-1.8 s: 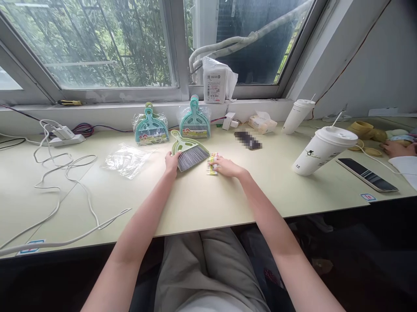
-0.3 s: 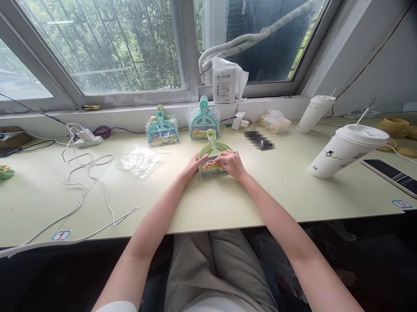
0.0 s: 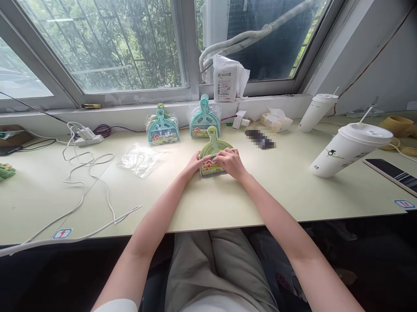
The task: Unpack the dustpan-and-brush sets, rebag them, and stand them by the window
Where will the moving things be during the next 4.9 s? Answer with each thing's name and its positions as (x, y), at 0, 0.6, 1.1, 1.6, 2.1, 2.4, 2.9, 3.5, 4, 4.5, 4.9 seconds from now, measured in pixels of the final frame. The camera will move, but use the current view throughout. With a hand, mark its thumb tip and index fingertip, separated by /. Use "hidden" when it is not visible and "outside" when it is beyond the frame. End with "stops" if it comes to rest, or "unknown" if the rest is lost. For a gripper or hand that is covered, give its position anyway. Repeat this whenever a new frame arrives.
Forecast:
green dustpan-and-brush set: (214, 154) (212, 146) (212, 146) (211, 145) (215, 146) (213, 149) (220, 148) (214, 160) (211, 156) (213, 155) (210, 148)
colorful label card: (212, 166) (215, 153) (215, 153) (214, 153) (219, 152) (216, 155) (222, 153) (219, 163) (216, 160) (214, 159) (215, 152)
clear plastic bag: (141, 159) (141, 159) (141, 159) (141, 159) (141, 159) (145, 157) (175, 155) (172, 158) (191, 137) (197, 139) (202, 132)
left hand: (210, 158)/(209, 153) (207, 153)/(201, 145) (205, 152)/(201, 145) (205, 153)/(200, 145) (166, 154)/(159, 148) (155, 155)/(160, 150) (180, 163)/(189, 159) (179, 158)/(184, 150) (186, 151)/(189, 144) (202, 153)/(206, 143) (175, 141)/(158, 138)
right hand: (214, 162)/(213, 163) (225, 148)/(232, 140) (221, 152)/(220, 150) (218, 154)/(216, 151) (221, 153)/(221, 151) (217, 155)/(217, 154) (224, 152)/(225, 150) (221, 161)/(220, 157) (216, 158)/(215, 157) (214, 158)/(214, 157) (217, 153)/(215, 151)

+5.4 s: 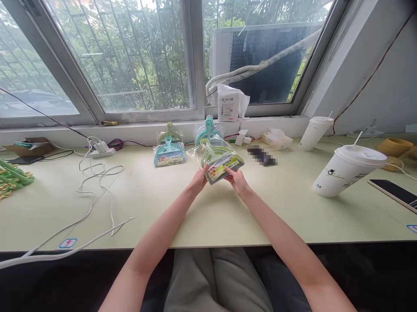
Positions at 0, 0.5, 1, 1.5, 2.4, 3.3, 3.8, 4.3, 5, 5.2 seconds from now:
green dustpan-and-brush set: (219, 160) (225, 157) (227, 157) (225, 159) (223, 157) (211, 162) (220, 159) (217, 156) (208, 138) (209, 139)
colorful label card: (223, 166) (229, 164) (230, 165) (227, 165) (224, 166) (212, 169) (221, 165) (216, 164) (208, 145) (208, 145)
clear plastic bag: (214, 153) (223, 155) (227, 154) (225, 156) (223, 155) (211, 160) (220, 157) (217, 154) (208, 137) (209, 137)
left hand: (208, 163)/(214, 162) (219, 171)/(218, 166) (222, 171)/(221, 167) (219, 171)/(220, 165) (218, 169)/(220, 168) (205, 171)/(206, 170) (214, 174)/(202, 154) (200, 167)/(202, 165) (198, 150)/(196, 147) (198, 149)/(197, 147)
right hand: (225, 167)/(224, 165) (229, 167)/(230, 164) (230, 166)/(232, 164) (228, 167)/(229, 164) (236, 159)/(228, 163) (227, 166)/(223, 163) (234, 167)/(234, 162) (229, 165)/(232, 163) (220, 149)/(225, 142) (220, 149)/(225, 142)

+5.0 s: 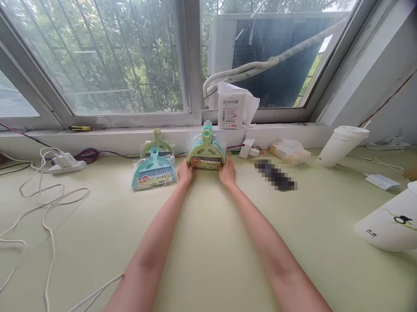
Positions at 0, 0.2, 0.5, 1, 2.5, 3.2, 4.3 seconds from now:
green dustpan-and-brush set: (207, 153) (208, 153) (208, 153) (208, 154) (210, 162) stops
colorful label card: (206, 163) (207, 163) (208, 164) (209, 165) (210, 180) stops
teal dustpan: (154, 172) (154, 172) (154, 172) (154, 172) (140, 202) (229, 207) (218, 195)
teal hand brush: (154, 171) (154, 171) (154, 171) (154, 171) (143, 199) (229, 205) (219, 192)
colorful label card: (154, 180) (154, 180) (154, 180) (154, 180) (143, 214) (237, 233) (228, 220)
clear plastic bag: (154, 170) (154, 170) (154, 170) (154, 170) (140, 201) (233, 211) (215, 201)
left hand: (193, 164)/(191, 161) (193, 164)/(192, 161) (192, 165)/(193, 164) (188, 165)/(186, 164) (149, 221)/(156, 211) (207, 200)/(216, 193) (194, 203)/(208, 199)
right hand: (222, 165)/(228, 155) (221, 164)/(228, 155) (224, 163)/(230, 157) (227, 164)/(225, 166) (212, 217)/(207, 209) (247, 200)/(248, 180) (233, 204)/(236, 206)

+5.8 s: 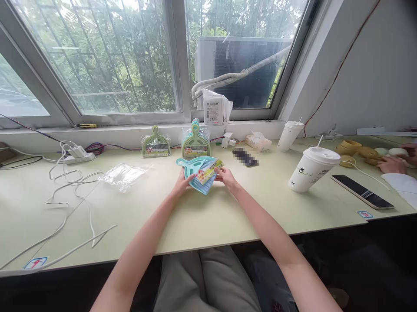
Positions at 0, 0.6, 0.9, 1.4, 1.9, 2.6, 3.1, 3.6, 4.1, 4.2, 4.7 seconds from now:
teal dustpan: (201, 172) (195, 178) (203, 187) (206, 191) (190, 187) (186, 187) (225, 193) (226, 197) (221, 191) (218, 189) (210, 180)
teal hand brush: (200, 171) (195, 177) (201, 185) (206, 187) (232, 185) (235, 187) (223, 185) (227, 194) (222, 190) (220, 188) (210, 180)
colorful label card: (210, 171) (260, 163) (279, 176) stops
left hand: (193, 170)/(187, 162) (189, 174)/(190, 173) (193, 175)/(197, 174) (198, 174)/(202, 179) (178, 173)/(179, 177) (175, 176)/(172, 181) (208, 187)/(205, 187) (205, 192)/(209, 180) (196, 186)/(205, 186) (195, 183)/(203, 182) (207, 185)/(208, 178)
right hand: (213, 167)/(212, 169) (261, 162)/(250, 159) (251, 161)/(240, 163) (206, 173)/(208, 183) (233, 167)/(234, 173) (227, 178)/(231, 176) (218, 177)/(219, 176) (217, 190)/(219, 189) (211, 185)/(212, 185) (209, 183)/(211, 183) (205, 174)/(205, 174)

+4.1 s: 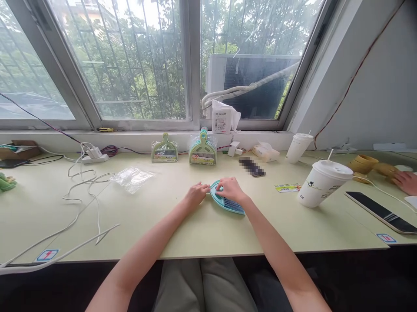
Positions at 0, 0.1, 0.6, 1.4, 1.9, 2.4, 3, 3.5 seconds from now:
teal dustpan: (226, 198) (223, 196) (216, 186) (184, 170) (190, 173) (194, 173) (199, 179) (200, 180)
teal hand brush: (227, 198) (225, 195) (216, 187) (185, 170) (191, 173) (194, 173) (199, 178) (200, 178)
colorful label card: (288, 188) (288, 188) (288, 188) (280, 182) (272, 177) (268, 169) (196, 187) (201, 186)
left hand: (202, 192)/(211, 193) (201, 189)/(209, 188) (213, 191)/(214, 185) (185, 174)/(181, 170) (188, 176)/(185, 171) (191, 176)/(189, 172) (192, 173)/(198, 176) (197, 184)/(198, 179)
right hand: (216, 192)/(218, 193) (215, 190)/(216, 190) (211, 180)/(211, 180) (268, 184)/(267, 181) (262, 182)/(262, 184) (268, 170)/(266, 169) (209, 187)/(205, 184) (212, 183)/(210, 180)

